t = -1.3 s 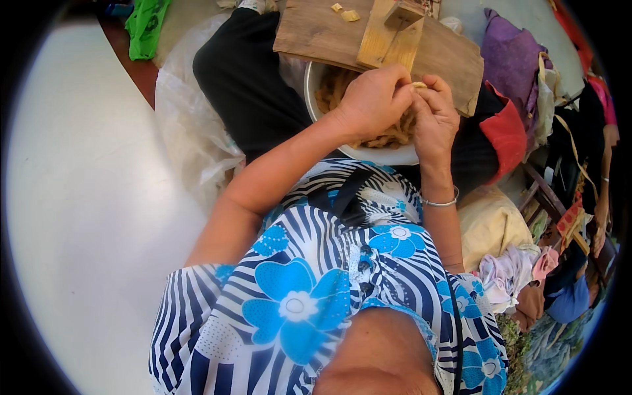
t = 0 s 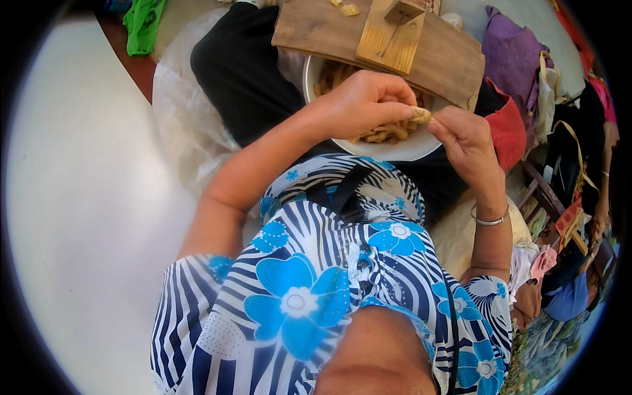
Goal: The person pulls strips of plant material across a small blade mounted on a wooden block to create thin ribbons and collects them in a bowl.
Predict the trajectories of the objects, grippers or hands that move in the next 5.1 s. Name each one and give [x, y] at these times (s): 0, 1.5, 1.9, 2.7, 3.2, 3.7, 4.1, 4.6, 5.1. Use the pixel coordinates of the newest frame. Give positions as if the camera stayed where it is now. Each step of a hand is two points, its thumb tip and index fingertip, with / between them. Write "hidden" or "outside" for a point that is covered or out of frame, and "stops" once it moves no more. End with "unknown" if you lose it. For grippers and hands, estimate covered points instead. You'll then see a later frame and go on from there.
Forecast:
flat tan fibrous strip: [420, 116] [415, 70] [425, 209] [409, 103] [414, 89] [396, 96] [401, 105] [405, 94] [392, 39]
left hand: [409, 112]/[406, 111] [416, 92]/[417, 92] [446, 165]/[444, 166] [392, 105]/[400, 97] [405, 96]/[402, 93] [376, 101]/[374, 99] [388, 104]/[384, 101] [389, 93]/[386, 96] [373, 34]/[373, 30]
right hand: [431, 126]/[440, 127] [413, 78]/[422, 71] [436, 246]/[412, 238] [404, 104]/[396, 107] [408, 98]/[403, 94] [441, 86]/[442, 70] [410, 111]/[405, 111] [423, 93]/[418, 87] [417, 51]/[413, 47]

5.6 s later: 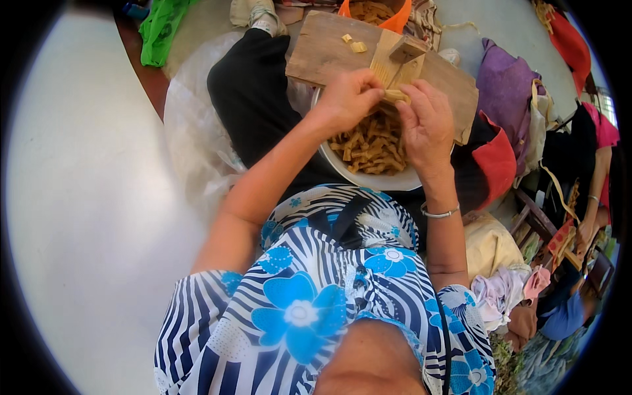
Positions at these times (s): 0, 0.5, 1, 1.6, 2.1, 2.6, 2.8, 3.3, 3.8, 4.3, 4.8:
flat tan fibrous strip: [392, 95] [410, 99] [428, 105] [412, 132] [416, 124] [403, 131] [400, 138] [399, 120] [391, 80] [382, 96] [394, 212]
left hand: [381, 89]/[378, 92] [447, 228]/[439, 209] [428, 129]/[433, 122] [397, 140]/[406, 129] [410, 135]/[404, 125] [387, 138]/[386, 144] [379, 140]/[378, 144] [387, 120]/[388, 114] [376, 72]/[376, 74] [375, 92]/[371, 91] [419, 170]/[406, 172]
right hand: [406, 98]/[407, 93] [429, 220]/[420, 217] [431, 104]/[433, 92] [410, 133]/[398, 135] [412, 131]/[409, 130] [416, 131]/[416, 129] [424, 133]/[425, 129] [416, 120]/[406, 118] [413, 88]/[409, 89] [411, 99]/[414, 95] [397, 231]/[389, 228]

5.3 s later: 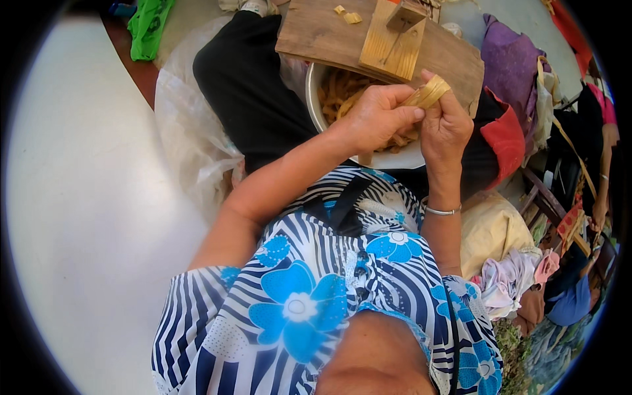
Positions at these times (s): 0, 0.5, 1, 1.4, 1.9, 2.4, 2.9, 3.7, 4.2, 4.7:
flat tan fibrous strip: [427, 94] [410, 112] [405, 101] [399, 103] [393, 54] [367, 117] [400, 136] [415, 97] [412, 96] [390, 100]
left hand: [422, 115]/[424, 111] [399, 119]/[409, 101] [402, 99]/[404, 109] [374, 111]/[379, 105] [376, 49]/[377, 52] [370, 46]/[368, 48] [407, 123]/[400, 117] [393, 103]/[403, 90] [403, 101]/[402, 92] [368, 103]/[369, 97]
right hand: [428, 96]/[426, 77] [406, 110]/[395, 101] [414, 106]/[412, 99] [437, 88]/[436, 75] [418, 61]/[413, 61] [419, 70]/[420, 60] [413, 137]/[418, 145] [414, 97]/[410, 97] [405, 103]/[403, 96] [429, 94]/[436, 77]

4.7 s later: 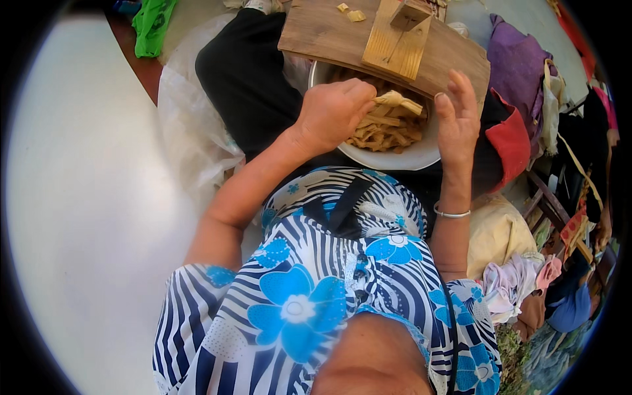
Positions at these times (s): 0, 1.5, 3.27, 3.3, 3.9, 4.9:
flat tan fibrous strip: [394, 100] [385, 114] [404, 100] [403, 95] [395, 47] [359, 83]
left hand: [372, 103]/[372, 96] [392, 68]/[385, 77] [390, 100]/[386, 93] [392, 98]/[388, 92] [376, 41]/[376, 43] [362, 55]/[375, 59]
right hand: [434, 94]/[441, 76] [388, 108]/[380, 116] [423, 88]/[423, 71] [417, 91]/[414, 79] [419, 55]/[416, 56] [372, 117]/[369, 102]

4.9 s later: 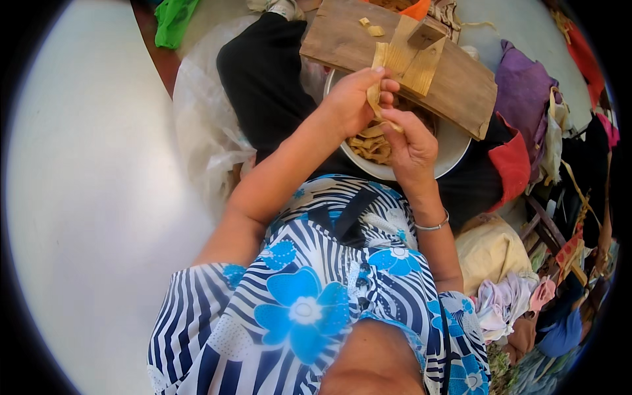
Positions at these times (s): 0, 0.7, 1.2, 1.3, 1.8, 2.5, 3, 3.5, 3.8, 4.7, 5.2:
flat tan fibrous strip: [374, 97] [406, 129] [405, 130] [402, 125] [402, 125] [407, 123] [408, 125] [411, 133] [411, 130] [391, 115] [408, 74]
left hand: [379, 71]/[390, 76] [395, 134]/[388, 130] [396, 130]/[400, 124] [397, 129]/[398, 123] [393, 124]/[399, 115] [399, 125]/[405, 119] [398, 121]/[401, 114] [406, 131]/[400, 133] [405, 128]/[396, 132] [390, 97]/[394, 88] [395, 72]/[397, 70]
right hand: [384, 130]/[383, 115] [420, 130]/[417, 127] [410, 126]/[408, 121] [406, 128]/[403, 122] [403, 133]/[402, 127] [410, 129]/[408, 120] [414, 134]/[404, 119] [402, 137]/[409, 124] [401, 136]/[407, 121] [419, 136]/[418, 130] [423, 88]/[418, 85]

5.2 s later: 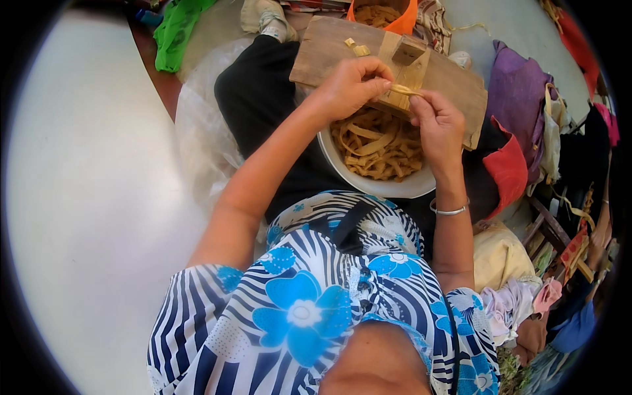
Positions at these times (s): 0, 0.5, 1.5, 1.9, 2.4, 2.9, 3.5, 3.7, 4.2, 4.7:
flat tan fibrous strip: hidden hidden [368, 133] [384, 140] [390, 197] [439, 161] [319, 122] [334, 127] [312, 121] [316, 119]
left hand: [388, 88]/[390, 86] [383, 74]/[383, 71] [374, 162]/[367, 160] [399, 181]/[394, 181] [336, 200]/[322, 188] [371, 190]/[385, 161] [249, 112]/[252, 109] [283, 118]/[281, 100] [429, 200]/[423, 200] [434, 147]/[434, 161]
right hand: [415, 101]/[411, 98] [411, 92]/[409, 93] [449, 112]/[447, 100] [399, 192]/[404, 157] [483, 207]/[486, 191] [478, 210]/[483, 200] [469, 213]/[469, 211] [454, 211]/[455, 211] [443, 193]/[439, 198] [446, 156]/[429, 145]

